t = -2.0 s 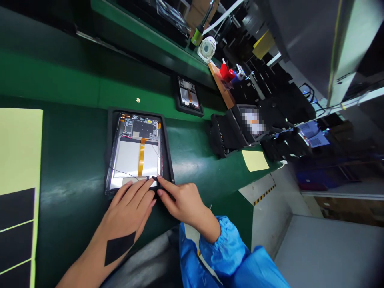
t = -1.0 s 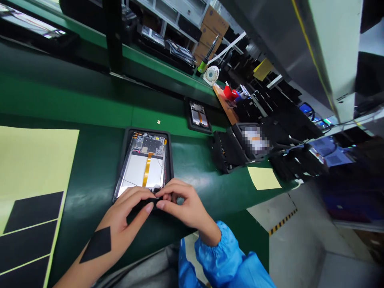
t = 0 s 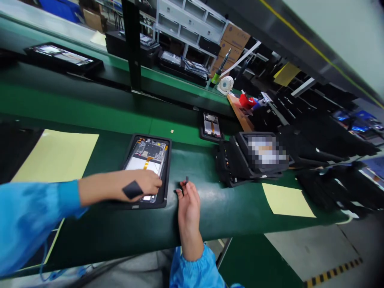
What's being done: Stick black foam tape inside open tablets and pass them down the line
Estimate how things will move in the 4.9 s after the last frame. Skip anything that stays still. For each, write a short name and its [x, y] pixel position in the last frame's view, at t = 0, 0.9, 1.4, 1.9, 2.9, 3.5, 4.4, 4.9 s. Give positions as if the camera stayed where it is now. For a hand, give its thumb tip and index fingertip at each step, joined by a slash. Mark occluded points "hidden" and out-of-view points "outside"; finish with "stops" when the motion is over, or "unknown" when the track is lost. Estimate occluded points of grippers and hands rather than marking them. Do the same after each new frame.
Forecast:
open tablet in black tray: [146, 168] [140, 174] [141, 173] [139, 174] stops
black foam tape patch: [133, 190] [147, 155] [149, 152] [149, 160] [151, 159] [155, 158] [161, 164] [153, 158]
small black foam tape strip: [187, 180] [167, 175] [159, 184] [155, 183] [159, 175] [156, 173] [160, 177] [164, 174]
left hand: [153, 192]/[153, 199] [163, 159]/[163, 168] [161, 153]/[160, 166] [162, 164]/[161, 174] [160, 164]/[157, 171] [165, 168]/[160, 170] [166, 170]/[165, 171] [160, 165]/[159, 174]
right hand: [187, 184]/[186, 184] [169, 173]/[170, 181] [153, 187]/[161, 184] [149, 193]/[154, 188] [159, 172]/[165, 177] [156, 170]/[158, 177] [155, 174]/[160, 180] [151, 191]/[157, 177]

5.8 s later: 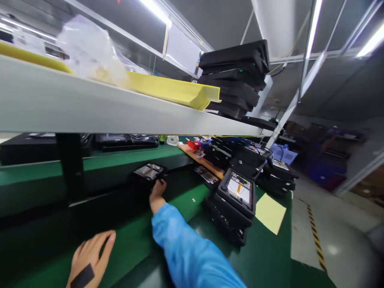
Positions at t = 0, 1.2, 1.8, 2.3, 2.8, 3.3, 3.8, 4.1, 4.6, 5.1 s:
open tablet in black tray: [206, 174] hidden [147, 276] outside outside outside outside outside outside outside
black foam tape patch: [83, 277] [97, 253] outside hidden hidden hidden outside outside hidden hidden
left hand: [111, 239]/[117, 234] [121, 224]/[119, 227] outside outside outside outside outside/[114, 277] outside outside outside

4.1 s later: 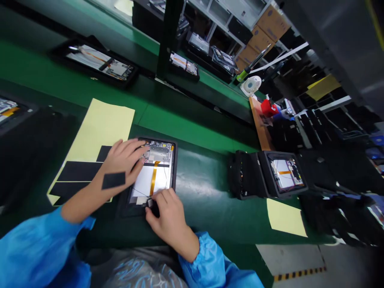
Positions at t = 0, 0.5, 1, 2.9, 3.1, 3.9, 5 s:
black foam tape patch: [113, 180] [114, 217] [106, 224] hidden [142, 232] [129, 232] [143, 219]
left hand: [142, 159]/[149, 150] [153, 207]/[160, 201] [144, 204]/[154, 200] unknown
right hand: [147, 208]/[149, 202] [177, 201]/[173, 194] [164, 205]/[155, 204] [135, 228]/[132, 229] [139, 225]/[140, 230] [164, 199]/[169, 204] [165, 198]/[167, 196]

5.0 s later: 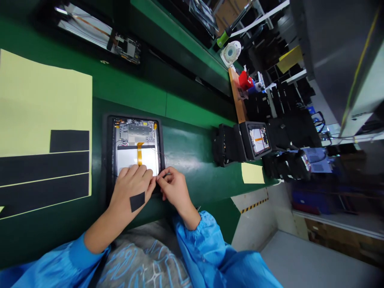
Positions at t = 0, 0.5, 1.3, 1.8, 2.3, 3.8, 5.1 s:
black foam tape patch: [137, 202] [124, 209] [113, 202] [129, 204] [131, 209] hidden [138, 152]
left hand: [153, 175]/[148, 182] [146, 182]/[155, 181] [140, 184]/[154, 183] [149, 191]/[152, 192] [148, 194]/[153, 196] unknown
right hand: [157, 178]/[159, 176] [157, 194]/[156, 178] [164, 185]/[157, 179] [150, 196]/[143, 188] [139, 213]/[142, 217] [165, 180]/[164, 178] [158, 184]/[157, 177]

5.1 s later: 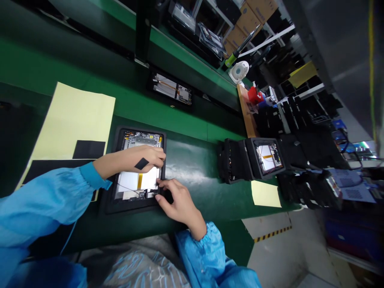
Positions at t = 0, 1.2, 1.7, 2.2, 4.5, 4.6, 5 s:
open tablet in black tray: [172, 89] [172, 89] [172, 89] [172, 89] [202, 95] [202, 103] [158, 165]
black foam tape patch: [142, 163] [143, 162] [142, 159] [142, 157] hidden hidden [102, 241]
left hand: [154, 163]/[151, 172] [156, 160]/[153, 168] [156, 157]/[156, 165] [155, 157]/[157, 165] unknown
right hand: [157, 197]/[156, 189] [160, 189]/[158, 185] [160, 172]/[156, 170] [158, 170]/[156, 167] [215, 103]/[222, 106] [216, 111]/[222, 111] [183, 138]/[187, 135]

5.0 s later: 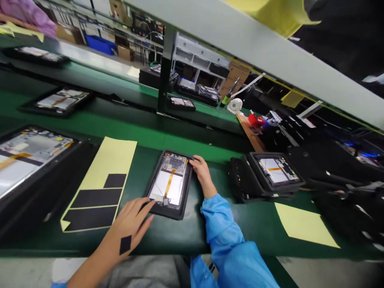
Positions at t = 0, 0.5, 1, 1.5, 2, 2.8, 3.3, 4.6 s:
black foam tape patch: [125, 245] [144, 224] [141, 226] [135, 226] [135, 228] [149, 236] [157, 241] hidden
left hand: [149, 215]/[154, 203] [164, 205]/[164, 204] [164, 212]/[172, 211] [160, 207]/[168, 206] [160, 206]/[167, 204] [168, 217]/[174, 215] [168, 217]/[174, 213] [165, 218]/[175, 208]
right hand: [190, 159]/[193, 157] [172, 200]/[169, 195] [187, 199]/[186, 202] [173, 207]/[172, 208] [173, 205]/[171, 201] [161, 219]/[156, 215] [164, 229]/[161, 233] [153, 226]/[150, 226]

